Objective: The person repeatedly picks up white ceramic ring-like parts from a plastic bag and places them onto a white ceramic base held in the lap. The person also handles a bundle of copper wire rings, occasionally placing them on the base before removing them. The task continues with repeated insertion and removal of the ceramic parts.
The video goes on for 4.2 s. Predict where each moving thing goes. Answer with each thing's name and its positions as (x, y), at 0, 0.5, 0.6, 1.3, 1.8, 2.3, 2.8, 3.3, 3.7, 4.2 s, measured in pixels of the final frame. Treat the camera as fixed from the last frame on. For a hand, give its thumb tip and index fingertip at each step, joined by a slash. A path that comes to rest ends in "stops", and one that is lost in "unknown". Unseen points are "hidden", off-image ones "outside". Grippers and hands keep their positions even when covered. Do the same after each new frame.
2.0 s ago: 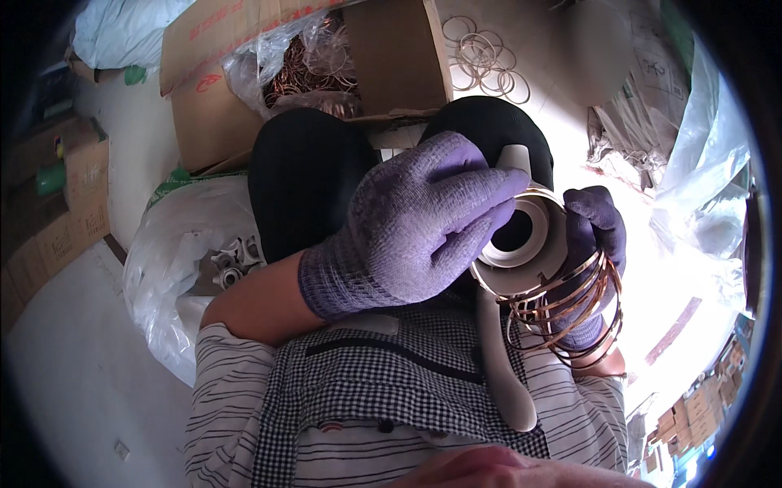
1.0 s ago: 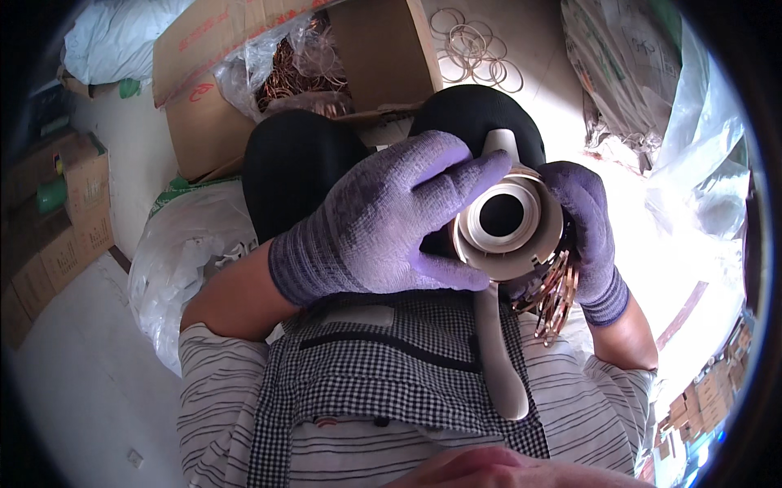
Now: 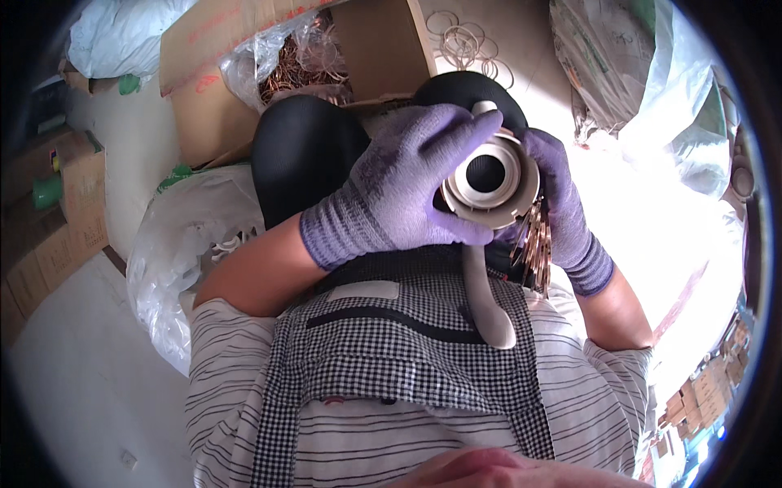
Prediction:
white kettle top with handle: (490, 179) (489, 163) (479, 163) (514, 246) hidden hidden hidden hidden hidden hidden
white kettle top with handle: hidden hidden hidden hidden hidden hidden hidden (231, 288) (448, 125) (479, 160)
bundle of copper rings: (534, 244) (534, 228) (542, 230) (555, 305) hidden (680, 157) (628, 181) (571, 191) (618, 200) (576, 219)
single copper ring: (490, 178) (489, 163) (479, 163) (515, 242) hidden hidden hidden hidden hidden hidden
left hand: (475, 232)/(495, 113) (479, 205)/(486, 107) (476, 209)/(484, 108) (467, 283)/(499, 186) (388, 186)/(417, 140) (283, 232)/(275, 225) (271, 228)/(260, 230) (222, 303)/(221, 297) (469, 274)/(449, 258) (480, 288)/(505, 280)
right hand: (491, 226)/(520, 133) (504, 197)/(521, 116) (505, 213)/(518, 122) (531, 236)/(563, 184) unknown

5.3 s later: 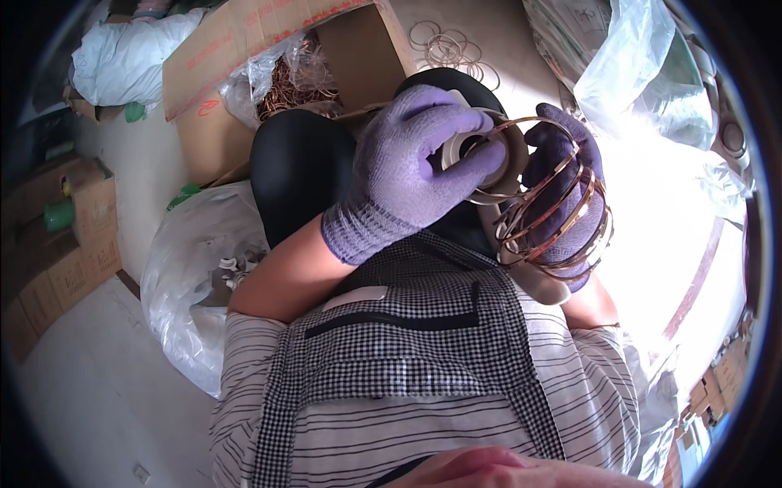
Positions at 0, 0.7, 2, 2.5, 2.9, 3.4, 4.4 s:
white kettle top with handle: (481, 155) (481, 159) (483, 165) (482, 166) (475, 166) (473, 171) (465, 177)
bundle of copper rings: (555, 222) (588, 243) (536, 219) (529, 225) (542, 223) (528, 237) (526, 239)
single copper ring: (523, 160) (499, 165) (488, 161) (478, 164) (471, 174) (465, 167) (463, 175)
left hand: (486, 142)/(475, 127) (465, 147)/(455, 138) (462, 149)/(457, 108) (445, 144)/(456, 111) (437, 131)/(445, 109) (433, 122)/(446, 107) (448, 135)/(455, 109)
right hand: (530, 150)/(530, 116) (598, 176)/(567, 145) (515, 135)/(515, 123) (512, 146)/(517, 136) (503, 155)/(515, 142) (492, 161)/(507, 124) (501, 167)/(514, 141)

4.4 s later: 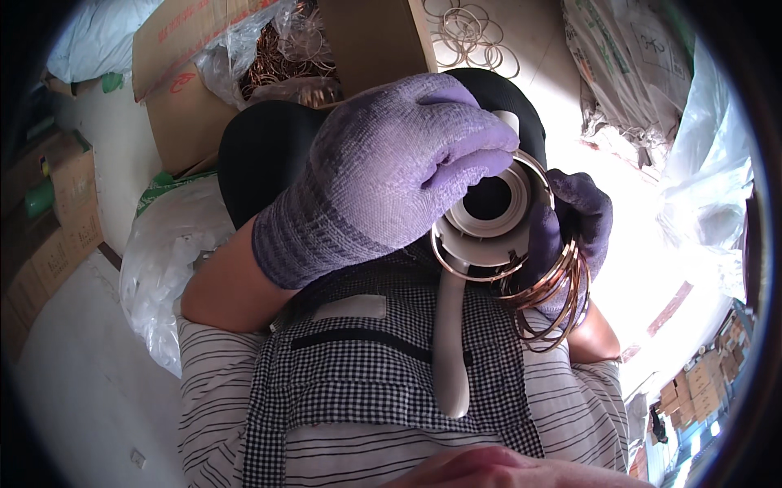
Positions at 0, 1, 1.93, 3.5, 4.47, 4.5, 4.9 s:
white kettle top with handle: (491, 210) (494, 209) (493, 181) (504, 199) hidden hidden hidden
bundle of copper rings: (547, 295) (546, 290) (549, 244) (539, 268) (697, 199) (678, 195) (577, 237)
single copper ring: (494, 216) (494, 210) (493, 180) (513, 181) hidden hidden hidden
left hand: (488, 168)/(503, 136) (446, 239)/(504, 142) (451, 214)/(496, 114) (459, 250)/(465, 172) (272, 222)/(253, 204) (267, 233)/(251, 218) (268, 218)/(263, 214)
right hand: (535, 206)/(556, 180) (485, 273)/(545, 170) (498, 231)/(537, 135) (514, 224)/(541, 162) (700, 106)/(672, 99) (692, 125)/(659, 116) (532, 191)/(513, 164)

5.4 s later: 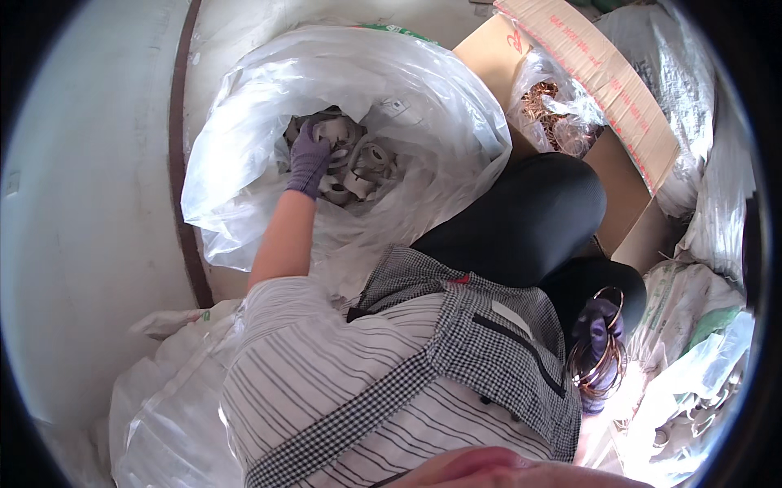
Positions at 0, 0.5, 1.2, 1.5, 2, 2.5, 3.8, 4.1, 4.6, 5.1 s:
white kettle top with handle: (330, 132) (604, 279) (614, 321) (610, 326) (638, 347) (636, 345) (642, 344) (642, 344) (602, 328) (601, 328)
bundle of copper rings: (598, 356) (620, 370) (582, 380) (584, 386) (629, 400) (604, 411) (601, 413) (594, 404) (575, 370) (572, 374)
single copper ring: hidden hidden (610, 332) (608, 340) (639, 342) (630, 344) (591, 377) (604, 368) (597, 327) (596, 326)
left hand: (328, 134)/(321, 122) (545, 315)/(566, 308) (561, 358)/(620, 359) (566, 322)/(627, 291) (616, 344)/(641, 302) (627, 321)/(636, 315) (607, 353)/(611, 353) (620, 348)/(641, 344) (609, 296)/(619, 293) (615, 303)/(622, 300)
right hand: (599, 321)/(594, 303) (648, 323)/(649, 298) (575, 350)/(592, 337) (588, 360)/(600, 351) (655, 358)/(647, 341) (640, 374)/(637, 345) (616, 363)/(631, 353) (619, 360)/(633, 354) (609, 336)/(619, 328) (604, 340)/(609, 335)

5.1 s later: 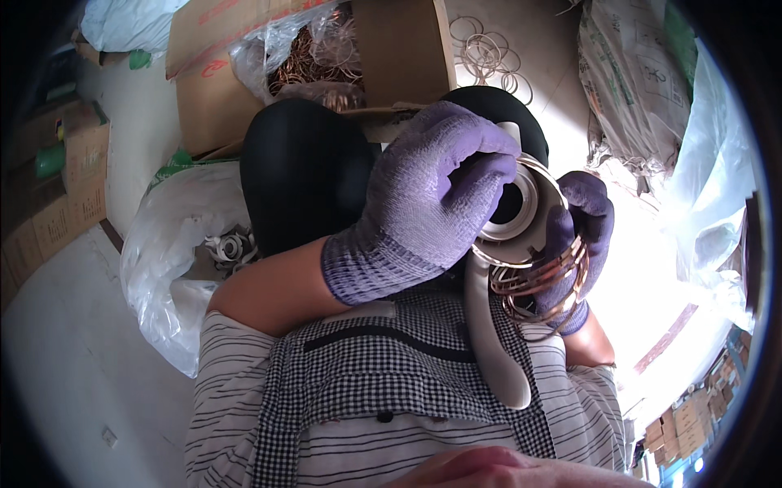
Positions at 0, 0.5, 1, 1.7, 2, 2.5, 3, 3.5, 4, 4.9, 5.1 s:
white kettle top with handle: (511, 215) (510, 211) (513, 204) (497, 200) (511, 196) (499, 207) (506, 207) (516, 203) (515, 262) hidden hidden
bundle of copper rings: (540, 285) (537, 288) (544, 283) (541, 290) (545, 280) (517, 282) (535, 276) (546, 271) (567, 325) hidden hidden
single copper ring: (513, 211) (509, 212) (509, 209) (499, 206) (512, 199) (500, 204) (507, 201) (515, 202) (508, 245) hidden hidden
left hand: (500, 165)/(505, 151) (500, 157)/(510, 142) (485, 163)/(508, 146) (460, 255)/(488, 132) (484, 253)/(498, 127) (475, 247)/(486, 139) (464, 230)/(497, 135) (480, 238)/(511, 140) (468, 258)/(491, 170) (424, 203)/(448, 160) (364, 206)/(378, 159)
right hand: (555, 205)/(560, 190) (538, 216)/(546, 189) (541, 212)/(547, 178) (500, 280)/(542, 169) (534, 240)/(559, 155) (491, 258)/(545, 171) (496, 250)/(552, 165) (504, 248)/(559, 166) (529, 290)/(567, 211) unknown

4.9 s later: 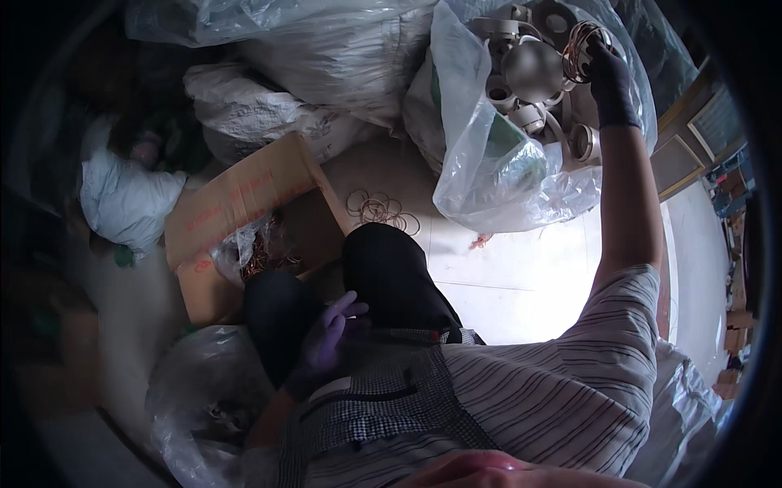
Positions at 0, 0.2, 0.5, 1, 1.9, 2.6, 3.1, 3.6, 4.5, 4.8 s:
white kettle top with handle: hidden hidden hidden hidden hidden hidden (234, 422) (403, 259) (375, 285) (362, 286)
bundle of copper rings: (586, 51) (544, 69) (460, 246) (452, 230) (436, 293) (413, 296) (401, 293) (436, 272) (445, 288) (438, 290)
left hand: (334, 317)/(347, 293) (306, 334)/(304, 307) (261, 395)/(250, 387) (257, 413)/(240, 418) (250, 418)/(242, 428) (263, 402)/(254, 403) (243, 448)/(223, 428) (363, 257)/(374, 237) (392, 305)/(356, 253) (380, 312)/(347, 251)
right hand: (591, 39)/(585, 38) (550, 57)/(541, 51) (424, 218)/(419, 211) (429, 210)/(416, 205) (412, 274)/(403, 265) (390, 281)/(378, 274) (374, 274)/(363, 272) (413, 250)/(404, 229) (417, 257)/(407, 240) (399, 261)/(388, 243)

